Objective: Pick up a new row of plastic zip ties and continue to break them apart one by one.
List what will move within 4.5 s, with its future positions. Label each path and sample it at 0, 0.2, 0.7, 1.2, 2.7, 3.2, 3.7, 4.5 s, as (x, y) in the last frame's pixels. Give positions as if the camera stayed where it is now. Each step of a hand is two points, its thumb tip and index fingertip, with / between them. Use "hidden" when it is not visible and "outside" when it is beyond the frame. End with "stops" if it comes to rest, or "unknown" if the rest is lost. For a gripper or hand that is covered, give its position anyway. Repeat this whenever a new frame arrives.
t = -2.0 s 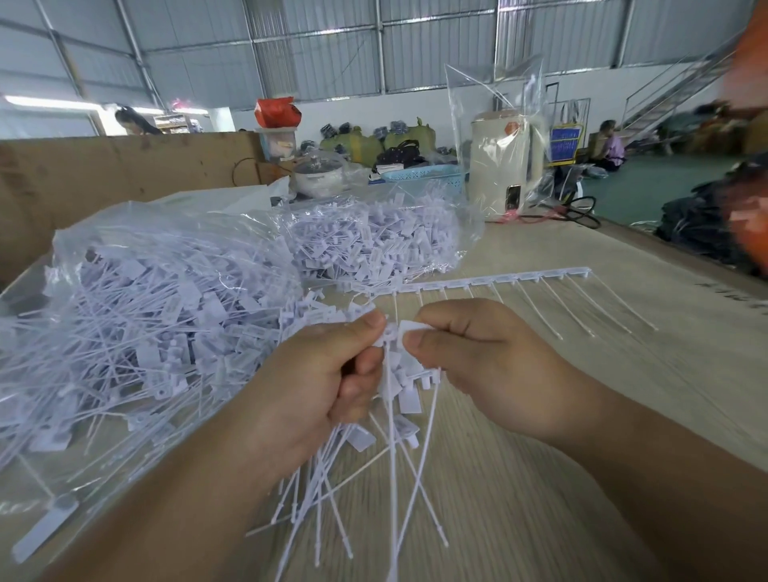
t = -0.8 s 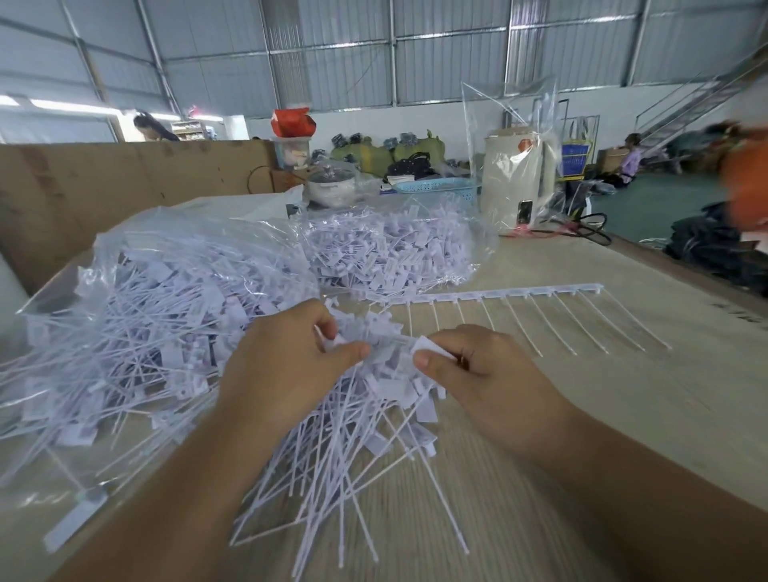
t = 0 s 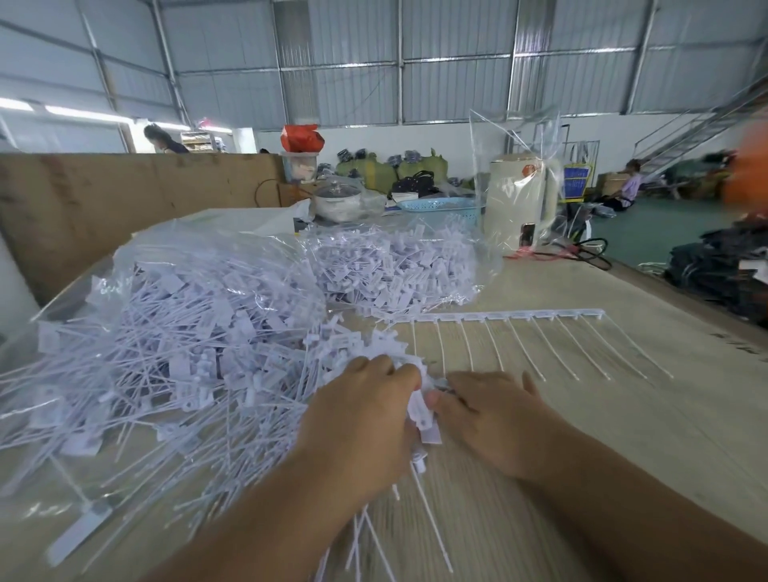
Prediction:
row of connected white zip ties: (498, 317) (498, 317) (532, 332) (535, 332) (585, 345) (603, 354) (631, 363) (627, 392)
left hand: (422, 414)/(423, 373) (420, 408)/(434, 376) (451, 432)/(451, 396) (446, 434)/(446, 418) (439, 422)/(438, 421) (441, 426)/(444, 412) (435, 420)/(440, 407) (429, 415)/(433, 409)
right hand: (433, 388)/(441, 400) (448, 373)/(460, 381) (490, 379)/(496, 381) (474, 396)/(464, 399) (522, 396)/(528, 401) (487, 394)/(504, 404) (542, 397)/(540, 403) (500, 386)/(512, 399)

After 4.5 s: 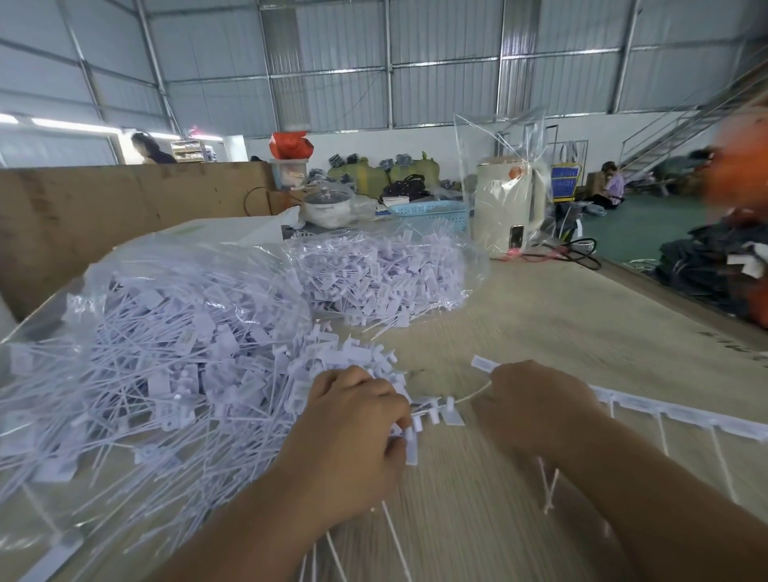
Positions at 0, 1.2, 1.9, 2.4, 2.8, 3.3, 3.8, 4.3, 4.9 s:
row of connected white zip ties: (612, 398) (582, 423) (562, 415) (563, 430) (556, 431) (555, 421) (539, 412) (553, 421) (559, 417)
left hand: (413, 427)/(419, 420) (388, 376)/(414, 373) (392, 357)/(402, 367) (409, 369)/(396, 408) (401, 365)/(397, 396) (398, 361)/(395, 397) (392, 374)/(379, 398) (403, 357)/(394, 382) (370, 344)/(362, 366)
right hand: (487, 394)/(499, 407) (421, 402)/(417, 404) (397, 383)/(408, 398) (399, 407)/(425, 444) (399, 392)/(404, 428) (395, 396)/(415, 419) (386, 401)/(420, 428) (402, 378)/(417, 417) (406, 380)/(452, 422)

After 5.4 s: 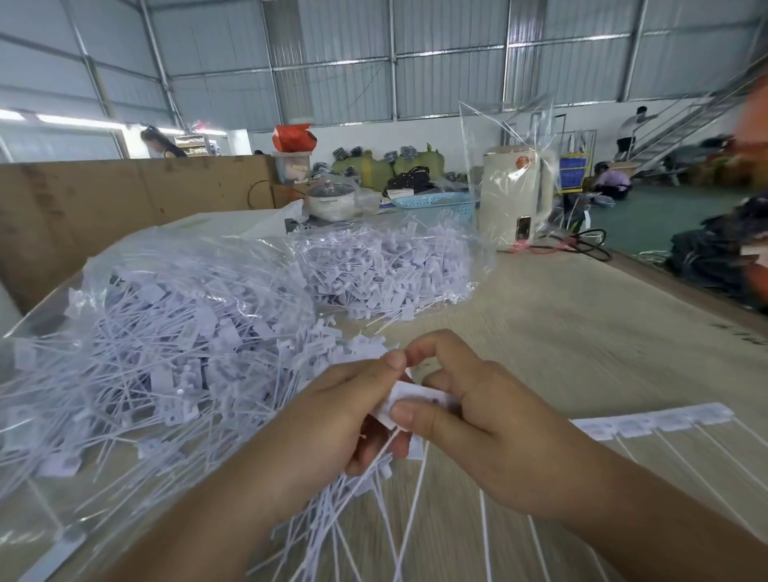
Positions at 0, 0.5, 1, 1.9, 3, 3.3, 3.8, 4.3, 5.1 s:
row of connected white zip ties: (570, 427) (563, 425) (566, 431) (562, 422) (554, 421) (561, 423) (570, 405) (558, 421) (557, 427)
small bunch of white zip ties: (378, 450) (370, 431) (379, 431) (366, 424) (360, 429) (364, 423) (325, 416) (370, 430) hidden
left hand: (414, 346)/(425, 417) (386, 363)/(401, 380) (414, 368)/(412, 392) (392, 347)/(395, 370) (393, 355)/(389, 379) (404, 358)/(397, 365) (352, 339)/(353, 345) (393, 355)/(403, 382) (398, 354)/(381, 391)
right hand: (390, 407)/(396, 376) (414, 403)/(453, 422) (408, 407)/(432, 421) (400, 394)/(434, 407) (399, 394)/(438, 405) (402, 383)/(435, 401) (418, 364)/(462, 385) (392, 403)/(392, 335) (388, 411)/(390, 348)

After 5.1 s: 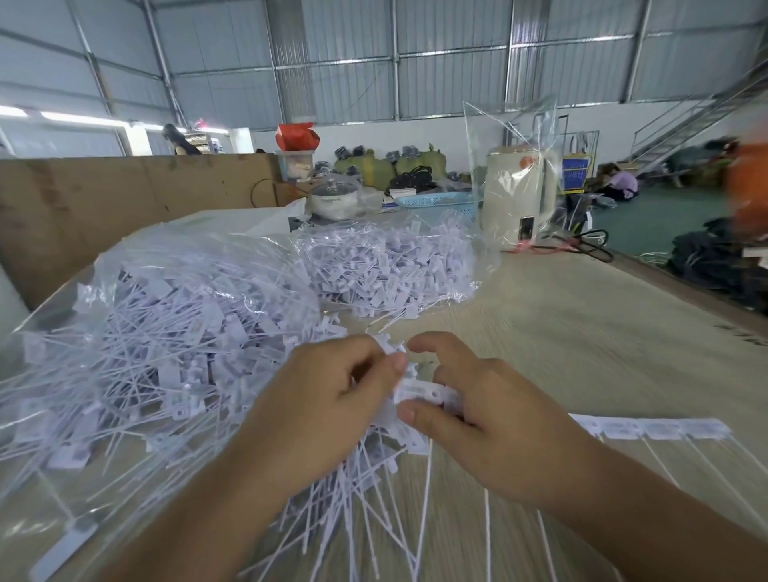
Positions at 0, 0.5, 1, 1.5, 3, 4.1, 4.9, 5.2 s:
row of connected white zip ties: (564, 424) (547, 414) (536, 413) (531, 417) (549, 408) (519, 415) stops
white zip tie with tag: hidden hidden hidden hidden (362, 410) (337, 368) hidden hidden
left hand: (406, 350)/(388, 386) (423, 376)/(405, 403) (428, 365)/(418, 403) (418, 355)/(411, 396) (401, 343)/(397, 378) (349, 358)/(348, 347) (376, 379)/(379, 323) (397, 353)/(413, 362)
right hand: (395, 406)/(397, 344) (412, 411)/(452, 421) (403, 399)/(424, 412) (402, 383)/(410, 410) (416, 386)/(460, 412) (415, 413)/(460, 422) (416, 417)/(453, 426) (412, 410)/(450, 421)

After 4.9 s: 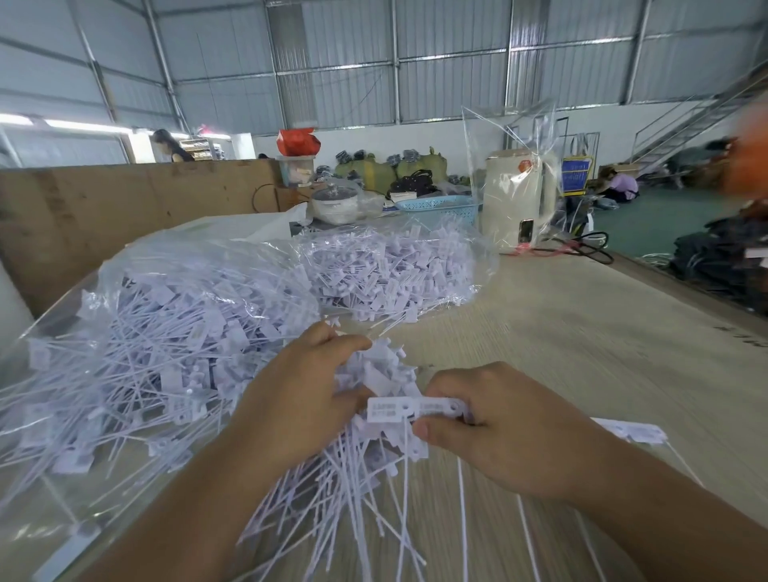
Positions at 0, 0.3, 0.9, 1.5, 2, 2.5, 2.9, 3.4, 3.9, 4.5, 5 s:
row of connected white zip ties: (516, 420) (514, 414) (512, 420) (500, 419) (500, 416) (486, 416) (482, 415) (490, 408) (489, 414) (485, 409) (512, 410)
left hand: (374, 383)/(377, 327) (394, 358)/(410, 366) (427, 374)/(414, 428) (415, 364)/(411, 398) (403, 352)/(404, 390) (406, 357)/(405, 400) (412, 370)/(406, 405) (407, 352)/(407, 390) (419, 366)/(422, 406) (415, 372)/(421, 403) (380, 356)/(364, 389)
right hand: (413, 420)/(449, 429) (409, 413)/(447, 424) (402, 427)/(413, 424) (397, 409)/(407, 416) (402, 401)/(422, 418) (395, 414)/(404, 420) (392, 411)/(391, 424) (400, 395)/(419, 423) (407, 410)/(405, 425) (409, 409)/(418, 433) (421, 399)/(447, 424)

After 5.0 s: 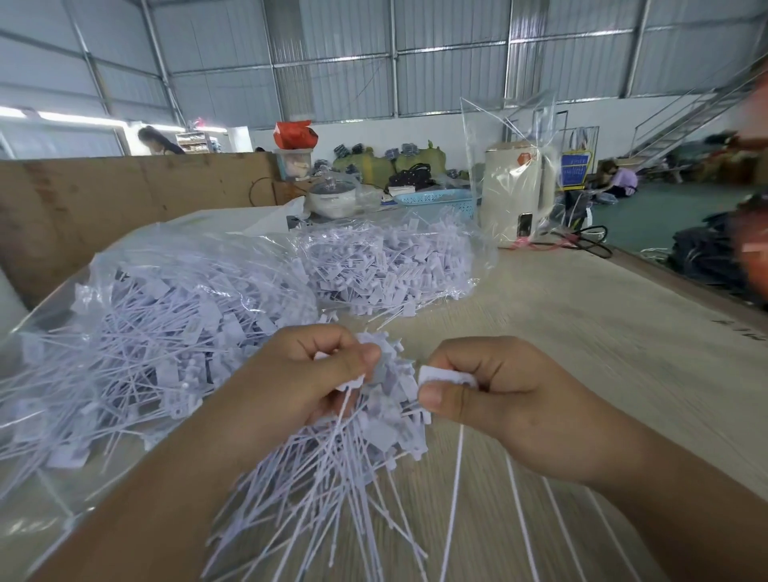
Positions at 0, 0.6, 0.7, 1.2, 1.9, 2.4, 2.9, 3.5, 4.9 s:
row of connected white zip ties: (510, 402) (508, 414) (511, 414) (502, 410) (474, 421) (463, 408) (463, 409) (482, 405) (476, 421)
white zip tie with tag: hidden hidden hidden hidden hidden hidden hidden (394, 431) (327, 345)
left hand: (378, 348)/(362, 382) (340, 365)/(359, 323) (339, 352)/(361, 324) (415, 370)/(399, 422) (419, 378)/(417, 434) (423, 366)/(414, 422) (417, 367)/(416, 418) (407, 361)/(413, 396) (336, 326)/(361, 317)
right hand: (419, 391)/(445, 415) (396, 415)/(436, 440) (396, 414)/(440, 434) (391, 411)/(414, 416) (399, 423)/(383, 433) (404, 406)/(389, 422) (400, 402)/(388, 421) (409, 399)/(448, 425) (394, 420)/(442, 455)

